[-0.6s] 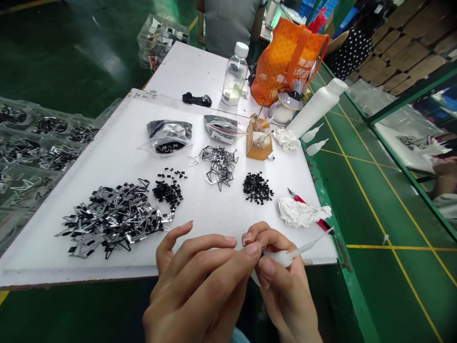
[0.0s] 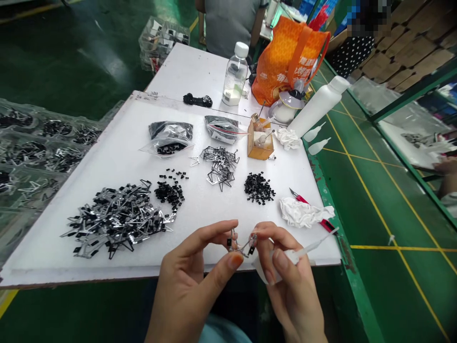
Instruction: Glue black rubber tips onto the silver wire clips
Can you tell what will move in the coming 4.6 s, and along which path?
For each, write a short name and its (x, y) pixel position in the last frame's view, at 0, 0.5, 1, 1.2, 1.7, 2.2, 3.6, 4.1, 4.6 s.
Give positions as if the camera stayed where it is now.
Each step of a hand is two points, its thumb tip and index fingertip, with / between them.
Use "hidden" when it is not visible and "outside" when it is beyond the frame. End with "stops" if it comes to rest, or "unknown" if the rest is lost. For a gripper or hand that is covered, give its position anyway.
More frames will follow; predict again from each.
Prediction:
translucent glue bottle with long nozzle: (277, 264) (287, 252) (289, 249) (288, 249) (289, 252) (291, 248) (356, 222) (360, 226) (361, 240)
silver wire clip with black tips: (241, 248) (227, 248) hidden hidden hidden hidden hidden hidden hidden
bare silver wire clip: hidden hidden hidden hidden hidden hidden (222, 236) (238, 241) (249, 247)
left hand: (241, 248)/(233, 227) (222, 253)/(224, 227) (113, 219)/(110, 206) (109, 218)/(107, 203) (149, 198)/(156, 178) (208, 175)/(211, 161) (213, 242)/(204, 220) (227, 243)/(222, 226) (240, 252)/(243, 234)
right hand: (273, 249)/(258, 235) (282, 228)/(275, 229) (279, 226)/(277, 222) (277, 229)/(275, 225) (277, 228)/(273, 225) (296, 220)/(275, 221) (357, 212)/(326, 212) (361, 212)/(335, 212) unknown

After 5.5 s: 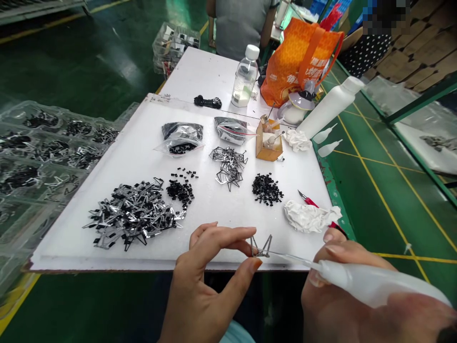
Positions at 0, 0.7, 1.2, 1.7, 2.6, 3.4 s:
translucent glue bottle with long nozzle: (377, 286) (385, 289) (376, 285) (382, 288) (379, 288) (392, 287)
right hand: (439, 311)/(337, 263) (442, 309)/(341, 267) (442, 325)/(335, 262) (447, 327)/(341, 264) (448, 323)/(342, 266) outside/(354, 265)

